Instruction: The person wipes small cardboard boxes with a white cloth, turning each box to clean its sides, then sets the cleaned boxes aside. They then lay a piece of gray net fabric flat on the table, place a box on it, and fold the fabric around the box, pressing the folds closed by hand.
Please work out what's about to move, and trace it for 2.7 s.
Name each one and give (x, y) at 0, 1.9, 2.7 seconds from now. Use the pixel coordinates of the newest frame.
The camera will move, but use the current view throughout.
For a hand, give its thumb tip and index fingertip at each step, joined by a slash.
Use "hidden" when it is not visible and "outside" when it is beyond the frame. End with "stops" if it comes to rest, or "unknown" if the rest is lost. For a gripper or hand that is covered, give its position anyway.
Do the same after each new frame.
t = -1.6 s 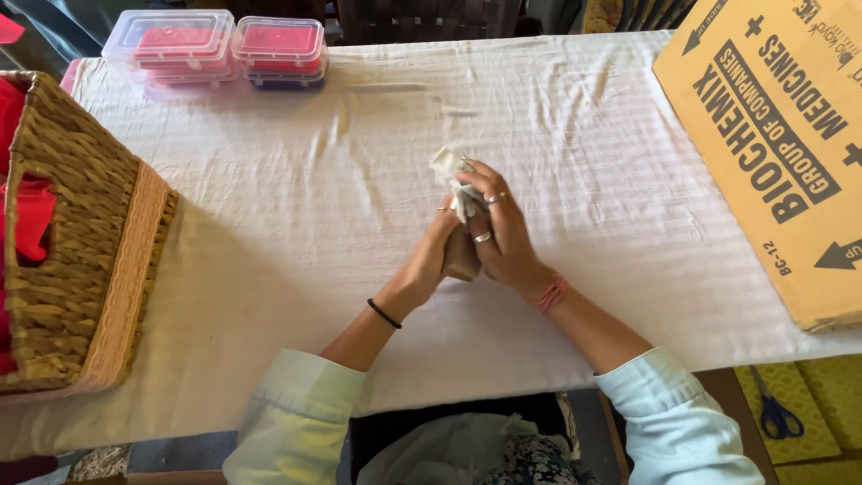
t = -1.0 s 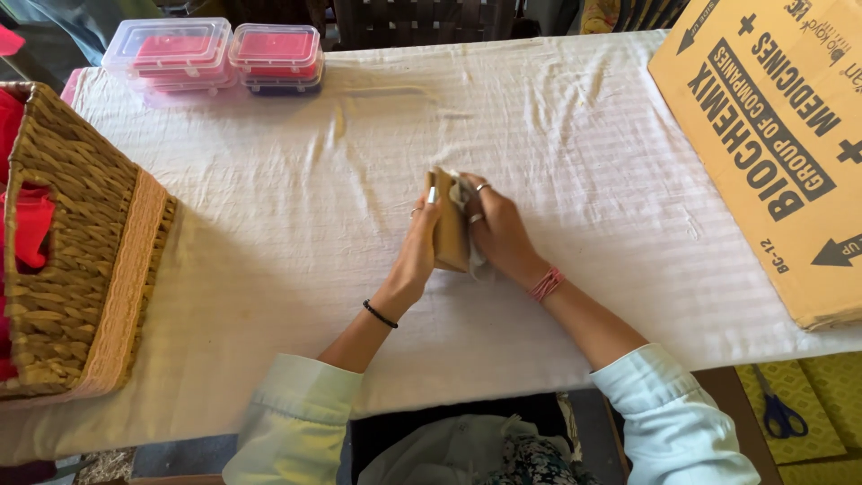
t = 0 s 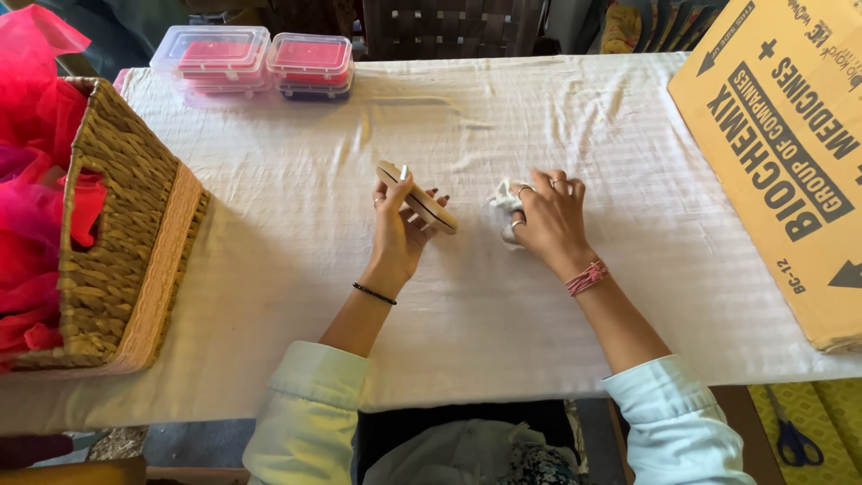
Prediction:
small brown cardboard box: (418, 198) (455, 226) (455, 226)
white wiping cloth: (509, 210) (531, 212) (531, 212)
right hand: (520, 213)/(513, 192) (464, 261)/(470, 212) (464, 258)/(473, 209)

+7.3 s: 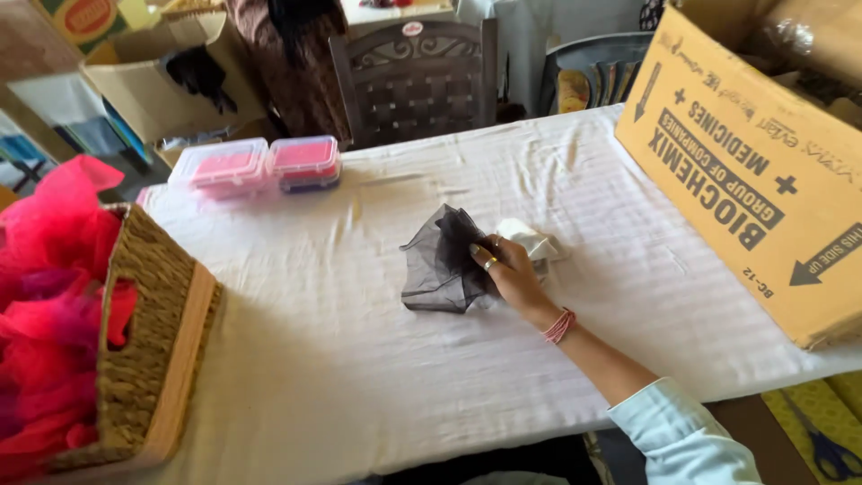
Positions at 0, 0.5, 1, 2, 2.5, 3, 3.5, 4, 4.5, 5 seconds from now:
dark gray net fabric: (446, 261) (441, 269) (451, 267) (445, 294) (411, 278) (413, 277) (410, 285) (395, 281) (405, 262) (418, 255)
right hand: (470, 249)/(469, 255) (465, 260)/(460, 253) (476, 252)/(466, 254) (538, 200)/(530, 216) (510, 222)/(509, 222) (502, 233)/(497, 226) (480, 250)/(476, 247) (475, 287)/(465, 277) (483, 260)/(473, 252) (511, 232)/(505, 236)

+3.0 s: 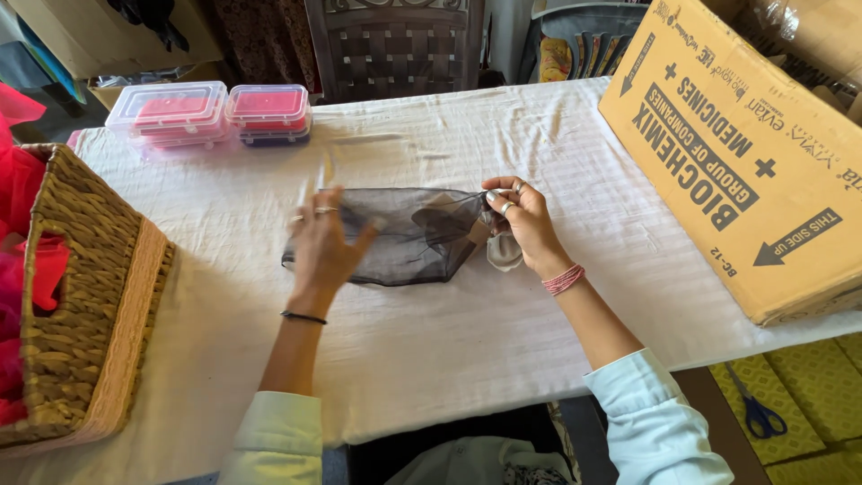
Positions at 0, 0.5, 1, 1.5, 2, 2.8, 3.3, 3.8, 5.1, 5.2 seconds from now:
small brown cardboard box: (453, 226) (453, 226) (453, 226) (453, 226) (453, 226) (447, 224) (440, 220) (452, 212) (497, 201) (497, 201)
dark gray net fabric: (393, 236) (389, 244) (377, 237) (386, 219) (400, 213) (400, 262) (379, 256) (377, 252) (388, 232) (386, 230)
left hand: (373, 220)/(328, 185) (377, 230)/(343, 196) (290, 200)/(296, 184) (364, 209)/(316, 165) (426, 277)/(419, 261) (346, 236)/(310, 231) (330, 217)/(305, 201) (389, 178)/(344, 173) (347, 184)/(320, 176) (352, 197)/(323, 189)
right hand: (492, 196)/(486, 189) (468, 211)/(464, 208) (462, 249)/(451, 238) (469, 223)/(459, 214) (500, 196)/(492, 201) (457, 234)/(467, 213) (452, 228)/(460, 205) (458, 243)/(474, 199) (443, 239)/(457, 226) (433, 251)/(448, 240)

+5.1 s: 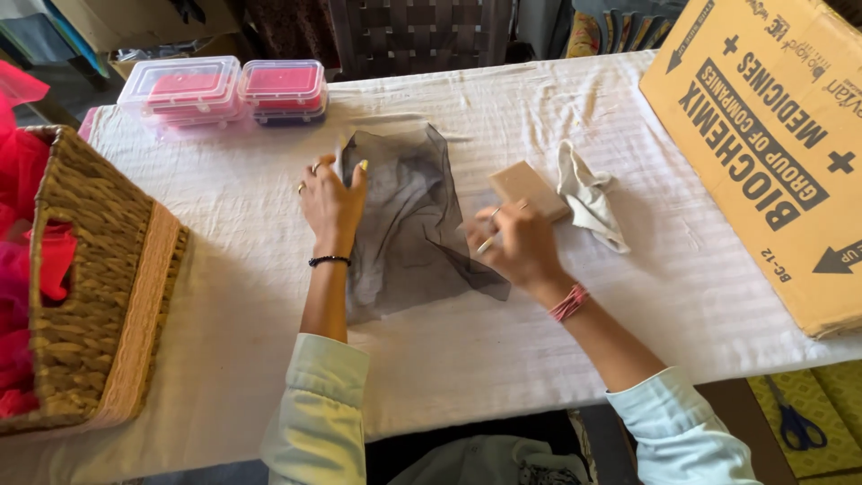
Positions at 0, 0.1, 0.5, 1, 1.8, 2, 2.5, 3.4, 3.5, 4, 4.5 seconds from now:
small brown cardboard box: (528, 194) (528, 194) (528, 194) (534, 190) (434, 252) (440, 242) (440, 242) (442, 244) (442, 243) (439, 245) (443, 235)
dark gray net fabric: (408, 222) (406, 219) (438, 227) (442, 220) (420, 228) (418, 227) (435, 233) (428, 229) stops
left hand: (365, 170)/(337, 161) (371, 184)/(340, 175) (365, 189)/(351, 183) (416, 224)/(398, 203) (414, 335)/(409, 326) (407, 296)/(395, 288) (372, 169)/(343, 166) (409, 263)/(412, 217) (409, 273)/(411, 218) (409, 274)/(409, 222) (440, 274)/(419, 210)
right hand: (467, 232)/(483, 218) (457, 245)/(473, 233) (540, 179)/(534, 181) (525, 218)/(539, 173) (453, 282)/(430, 233) (463, 237)/(450, 198) (474, 157)/(488, 142) (454, 273)/(438, 223) (456, 274)/(437, 224) (469, 275)/(441, 223) (473, 262)/(458, 214)

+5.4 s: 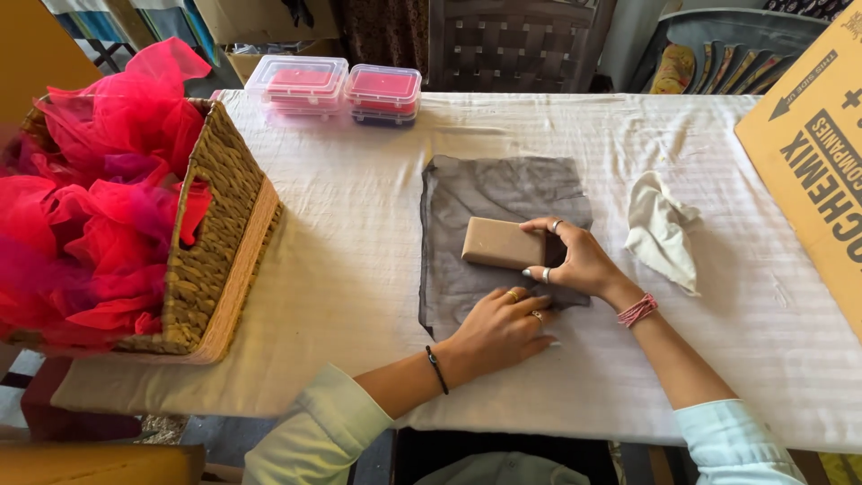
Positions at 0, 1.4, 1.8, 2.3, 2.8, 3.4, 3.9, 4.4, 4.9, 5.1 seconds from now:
small brown cardboard box: (504, 244) (533, 247) (533, 247) (533, 247) (533, 247) (533, 247) (533, 247) (533, 247) (533, 247) (532, 258)
dark gray net fabric: (502, 242) (513, 241) (511, 227) (506, 219) (504, 225) (507, 231) (517, 227) (501, 231) (495, 230) (511, 256)
left hand: (548, 341)/(548, 319) (502, 327)/(505, 312) (505, 291)/(506, 267) (454, 223)/(457, 224) (447, 236)/(466, 210) (453, 236)/(457, 206) (521, 281)/(514, 234) (523, 285)/(517, 232) (521, 286)/(505, 235) (507, 289)/(496, 238)
right hand: (529, 273)/(525, 227) (569, 256)/(564, 240) (551, 285)/(545, 270) (566, 220)/(561, 215) (555, 225)/(549, 224) (564, 237)/(566, 230) (596, 208)/(602, 197) (526, 170)/(532, 164) (518, 254)/(532, 222) (528, 296)/(528, 254)

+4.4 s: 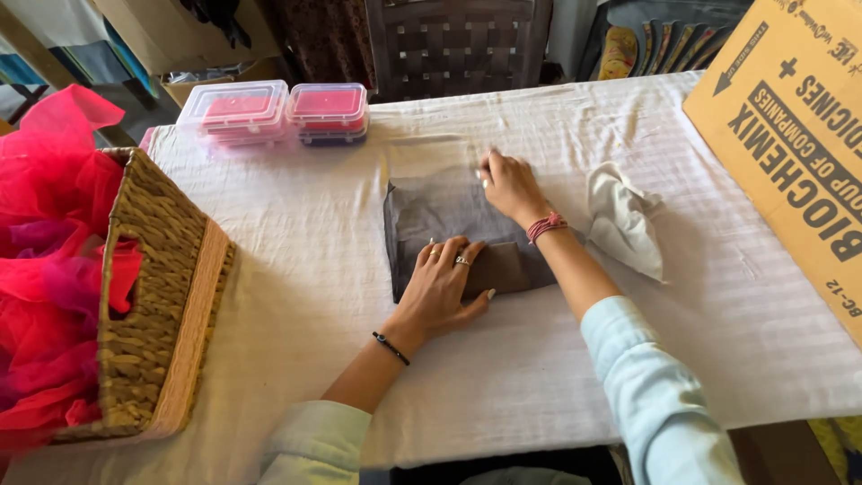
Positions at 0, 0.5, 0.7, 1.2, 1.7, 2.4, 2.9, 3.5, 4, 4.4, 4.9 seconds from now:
small brown cardboard box: (482, 268) (482, 268) (487, 283) (502, 282) (505, 282) (506, 286) (505, 290) (494, 285) (497, 283) (495, 283) (473, 271)
dark gray net fabric: (465, 236) (457, 240) (478, 264) (487, 271) (480, 268) (482, 274) (484, 283) (479, 276) (477, 274) (474, 273) (458, 259)
left hand: (490, 294)/(478, 240) (489, 296)/(466, 244) (476, 299)/(458, 247) (448, 296)/(424, 221) (456, 282)/(469, 267) (474, 298)/(480, 260) (473, 280)/(482, 258) (447, 269)/(454, 256) (466, 298)/(458, 278) (476, 304)/(476, 266) (450, 278)/(464, 260)
right hand: (482, 170)/(487, 164) (482, 263)/(492, 227) (497, 305)/(492, 261) (513, 298)/(495, 278) (505, 296)/(496, 265) (520, 294)/(497, 259) (514, 274)/(502, 255) (512, 265)/(501, 255) (529, 271)/(526, 273) (518, 273)/(520, 255) (500, 300)/(478, 256)

